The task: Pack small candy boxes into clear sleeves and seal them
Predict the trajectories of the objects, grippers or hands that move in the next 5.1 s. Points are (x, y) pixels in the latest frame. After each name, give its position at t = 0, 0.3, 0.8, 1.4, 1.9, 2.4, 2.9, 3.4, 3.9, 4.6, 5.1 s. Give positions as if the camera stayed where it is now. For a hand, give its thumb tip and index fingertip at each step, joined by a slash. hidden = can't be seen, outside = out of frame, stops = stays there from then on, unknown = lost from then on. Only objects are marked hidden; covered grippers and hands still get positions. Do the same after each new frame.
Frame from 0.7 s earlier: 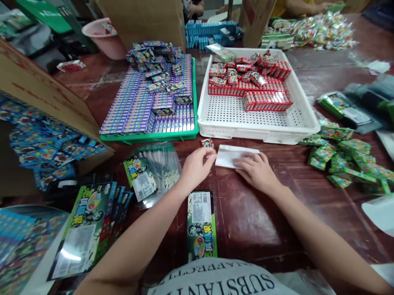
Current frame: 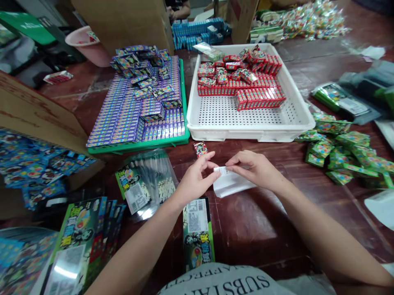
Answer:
white sticker backing sheet: (233, 182) (229, 185) (228, 198) (225, 186) (224, 190) (211, 208) stops
candy sleeve with green card: (198, 234) (198, 234) (198, 234) (198, 234) (198, 234) (198, 234) (201, 239) (195, 243) (209, 209) (210, 243) (211, 247)
left hand: (221, 172)/(215, 153) (213, 173)/(208, 156) (215, 175)/(210, 158) (209, 173)/(205, 161) (212, 177)/(211, 163) (190, 193)/(193, 190) (189, 212)/(193, 208) (185, 218)/(183, 210) (185, 230)/(180, 215) (192, 218)/(195, 216) (197, 222)/(199, 219)
right hand: (229, 167)/(228, 168) (233, 165)/(231, 161) (222, 174)/(219, 152) (218, 168)/(217, 150) (217, 177)/(215, 152) (225, 177)/(227, 150) (196, 210)/(190, 178) (200, 211)/(190, 184) (222, 216)/(239, 171) (218, 225)/(215, 192) (213, 225)/(218, 186)

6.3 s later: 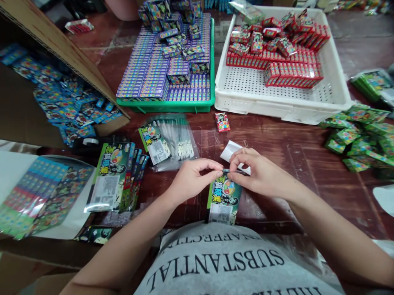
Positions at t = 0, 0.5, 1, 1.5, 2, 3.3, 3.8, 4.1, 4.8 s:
candy sleeve with green card: (224, 197) (208, 198) (119, 179) (145, 194) (172, 204) (205, 223) (192, 219) hidden hidden
bunch of filled candy sleeves: (117, 178) (117, 178) (117, 187) (128, 184) (162, 197) (193, 207) (184, 204) (177, 201) (163, 195)
left hand: (221, 173)/(223, 172) (172, 197)/(172, 180) (134, 209)/(91, 200) (109, 228)/(109, 202) (162, 237)/(129, 201) (168, 239)/(163, 182) (119, 224)/(94, 201) (84, 215)/(80, 202) (114, 243)/(125, 216)
right hand: (229, 174)/(233, 176) (207, 170)/(202, 163) (110, 149)/(113, 149) (126, 206)/(87, 156) (182, 193)/(158, 177) (211, 211)/(194, 181) (200, 209)/(170, 187) unknown

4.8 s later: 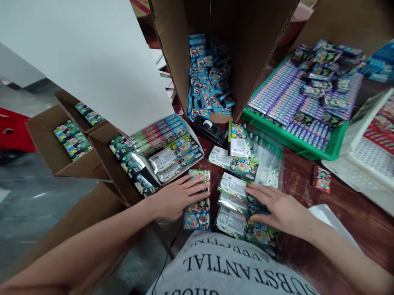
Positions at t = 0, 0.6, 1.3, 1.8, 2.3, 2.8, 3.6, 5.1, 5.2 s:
bunch of filled candy sleeves: (243, 201) (243, 183) (246, 177) (255, 183) (253, 196) (236, 174) (161, 145) (154, 148) (155, 150)
candy sleeve with green card: (198, 199) (237, 205) (247, 188) (261, 212) hidden hidden hidden hidden hidden
left hand: (188, 208)/(211, 195) (217, 195)/(221, 189) (227, 184)/(228, 170) (228, 205)/(230, 207) (203, 177)/(209, 169) (174, 166)/(182, 147) (154, 141)/(160, 127) (149, 132)/(149, 122) (148, 133)/(147, 121)
right hand: (253, 216)/(246, 190) (260, 189)/(256, 176) (259, 193)/(253, 165) (267, 194)/(258, 170) (258, 207)/(255, 181) (243, 190)/(238, 169) (174, 148)/(162, 139) (166, 148)/(154, 142) (166, 148)/(155, 141)

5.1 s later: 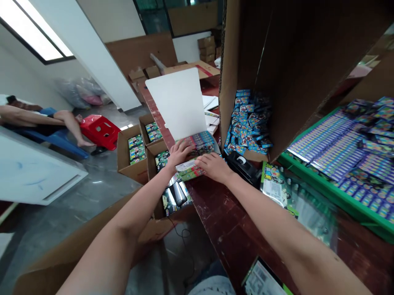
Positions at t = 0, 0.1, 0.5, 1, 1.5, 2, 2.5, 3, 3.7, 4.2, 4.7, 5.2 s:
bunch of filled candy sleeves: (192, 168) (193, 170) (196, 188) (206, 182) stops
candy sleeve with green card: (266, 280) (266, 280) (266, 280) (266, 280) (266, 280) (266, 280) (266, 280) (266, 280) (266, 280) (305, 274) (304, 280) (312, 281)
candy sleeve with green card: (264, 202) (264, 202) (264, 202) (265, 202) (316, 210) (299, 235) (298, 209) (280, 215) (333, 270) outside (296, 288) (303, 287)
candy sleeve with green card: hidden hidden hidden hidden (295, 233) (309, 260) (311, 246) outside (346, 259) outside outside outside
left hand: (192, 155)/(194, 146) (192, 155)/(193, 146) (190, 171)/(199, 163) (247, 218)/(255, 205) (258, 220)/(267, 215) (279, 242)/(281, 237) (285, 229)/(281, 224) (272, 227)/(270, 214) outside/(308, 279) (287, 249)/(294, 251) outside/(277, 237) outside/(280, 237)
right hand: (203, 171)/(195, 164) (203, 171)/(196, 163) (206, 197)/(203, 179) (248, 187)/(254, 166) (380, 260)/(365, 238) (371, 290)/(339, 259) (377, 283)/outside outside (367, 234)/(345, 225) outside/(287, 270) outside/(345, 282) outside

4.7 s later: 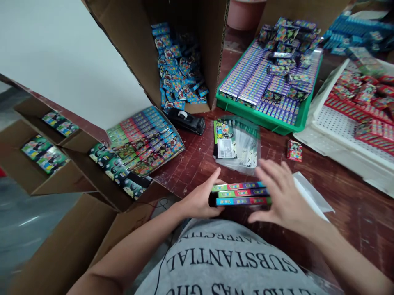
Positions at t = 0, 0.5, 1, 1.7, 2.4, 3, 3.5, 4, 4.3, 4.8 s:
bunch of filled candy sleeves: (157, 156) (157, 156) (157, 156) (157, 156) (160, 160) (164, 199) (186, 208) (196, 209) (189, 212) (189, 212)
candy sleeve with green card: (239, 186) (241, 184) (249, 188) (243, 193) (222, 185) (214, 145) (153, 149) (153, 155) (157, 147) (161, 151)
candy sleeve with green card: (241, 193) (250, 190) (254, 198) (247, 202) (220, 193) (214, 149) (151, 159) (146, 164) (152, 155) (155, 160)
candy sleeve with green card: (243, 201) (249, 199) (287, 234) (249, 209) (221, 200) (216, 157) (152, 168) (148, 170) (154, 161) (156, 167)
display box with white-lined lid: (147, 142) (147, 142) (147, 142) (147, 142) (149, 146) (156, 181) (175, 194) (186, 192) (182, 188) (182, 188)
left hand: (223, 212)/(220, 169) (224, 208)/(223, 168) (227, 202)/(233, 173) (236, 219)/(235, 178) (143, 128)/(128, 115) (168, 148)/(161, 148) (177, 174)/(183, 170) (177, 189)/(174, 175) (113, 165)/(113, 154) (137, 149)/(147, 155)
right hand: (250, 219)/(257, 172) (268, 209)/(279, 196) (294, 234)/(277, 227) (261, 212)/(261, 184) (234, 199)/(224, 182) (229, 167)/(228, 135) (169, 167)/(161, 142) (165, 162)/(153, 152) (169, 161)/(157, 148) (169, 159)/(160, 150)

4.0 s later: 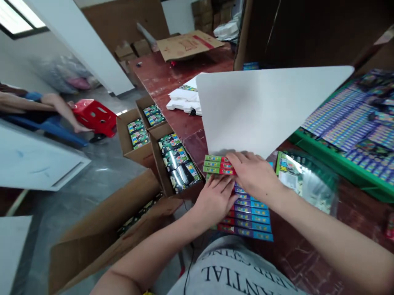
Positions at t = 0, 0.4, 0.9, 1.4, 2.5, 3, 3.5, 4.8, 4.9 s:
bunch of filled candy sleeves: (243, 227) (236, 226) (236, 226) (236, 226) (214, 187) hidden hidden hidden hidden
candy sleeve with green card: (222, 160) (225, 155) (226, 159) (236, 161) (214, 146) hidden hidden hidden hidden
candy sleeve with green card: (220, 166) (224, 160) (225, 165) (236, 166) (214, 151) hidden hidden hidden hidden
candy sleeve with green card: (220, 171) (224, 166) (224, 171) (235, 171) (214, 155) hidden hidden hidden hidden
display box with white-lined lid: (240, 205) (237, 199) (237, 199) (237, 199) (214, 170) (214, 184) (218, 164) (213, 154) (213, 153)
left hand: (239, 199)/(238, 184) (201, 157)/(199, 148) (216, 151)/(217, 158) (204, 151)/(210, 147) (184, 145)/(183, 136) (181, 141)/(196, 140) (218, 190)/(225, 168) (228, 178)/(235, 158) (228, 178)/(233, 159)
right hand: (237, 170)/(229, 158) (237, 170)/(230, 156) (238, 169)/(232, 158) (227, 179)/(229, 161) unknown

